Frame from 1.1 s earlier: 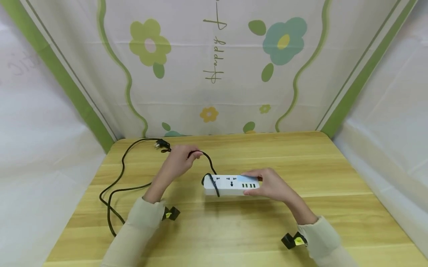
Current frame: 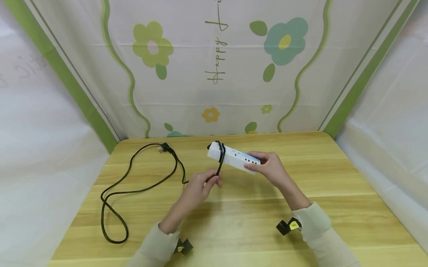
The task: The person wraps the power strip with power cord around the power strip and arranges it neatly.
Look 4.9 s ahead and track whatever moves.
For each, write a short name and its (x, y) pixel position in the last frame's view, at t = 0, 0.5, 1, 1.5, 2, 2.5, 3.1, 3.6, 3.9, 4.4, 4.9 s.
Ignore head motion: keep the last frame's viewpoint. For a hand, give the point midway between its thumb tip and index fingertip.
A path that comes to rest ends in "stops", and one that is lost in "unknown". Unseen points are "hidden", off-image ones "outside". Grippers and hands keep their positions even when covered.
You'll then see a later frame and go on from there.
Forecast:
white power strip with black cord: (234, 157) (233, 155) (235, 153) (231, 176) (229, 191) (230, 177) (230, 161) (233, 156) (240, 143) (241, 141) (238, 154)
left hand: (221, 180) (218, 181) (211, 179) (206, 178) (208, 169) (212, 168) (215, 173) (216, 179) (211, 183) (212, 186) (210, 176)
right hand: (246, 160) (246, 159) (249, 157) (244, 176) (241, 188) (240, 179) (241, 165) (246, 158) (254, 150) (255, 148) (253, 159)

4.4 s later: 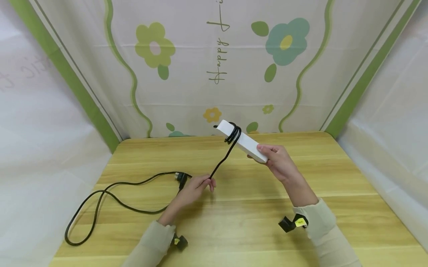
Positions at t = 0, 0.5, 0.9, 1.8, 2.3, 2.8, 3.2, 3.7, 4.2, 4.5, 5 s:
white power strip with black cord: (242, 141) (239, 154) (237, 176) (230, 188) (230, 169) (232, 157) (234, 150) (239, 144) (234, 157) (228, 182) (225, 197)
left hand: (213, 185) (212, 176) (208, 165) (206, 160) (212, 166) (218, 172) (220, 176) (216, 181) (208, 175) (207, 169) (205, 163)
right hand: (256, 148) (254, 158) (251, 176) (240, 187) (240, 171) (244, 159) (248, 153) (252, 148) (248, 160) (242, 180) (235, 194)

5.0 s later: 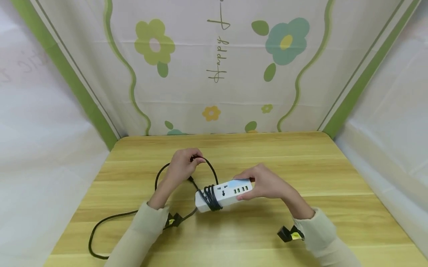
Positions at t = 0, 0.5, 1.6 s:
white power strip with black cord: (224, 195) (226, 176) hidden
right hand: (235, 193) (236, 176) unknown

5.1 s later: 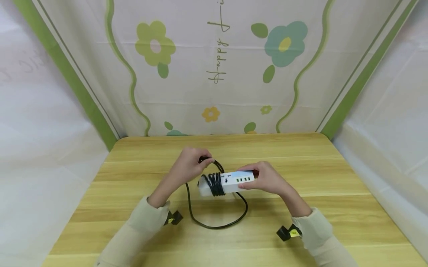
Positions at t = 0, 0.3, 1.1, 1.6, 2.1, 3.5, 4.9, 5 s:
white power strip with black cord: (226, 183) (227, 173) (232, 146) (243, 133) (246, 133) (230, 184) (229, 170) (231, 167)
left hand: (214, 162) (214, 161) (223, 175) (223, 187) (222, 189) (218, 163) (219, 169) (220, 169)
right hand: (237, 181) (237, 173) (244, 147) (254, 139) (260, 138) (245, 179) (240, 171) (241, 168)

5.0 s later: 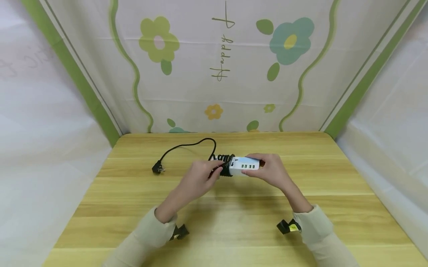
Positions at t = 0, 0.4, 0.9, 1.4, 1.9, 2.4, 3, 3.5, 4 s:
white power strip with black cord: (234, 165) (240, 155) (243, 148) (243, 141) (242, 142) (233, 152) (226, 164) (222, 169) (221, 170)
left hand: (223, 168) (221, 177) (228, 191) (225, 190) (221, 179) (224, 169) (221, 161) (223, 159) unknown
right hand: (244, 167) (251, 157) (255, 149) (258, 145) (257, 148) (249, 156) (241, 165) (236, 169) (235, 169)

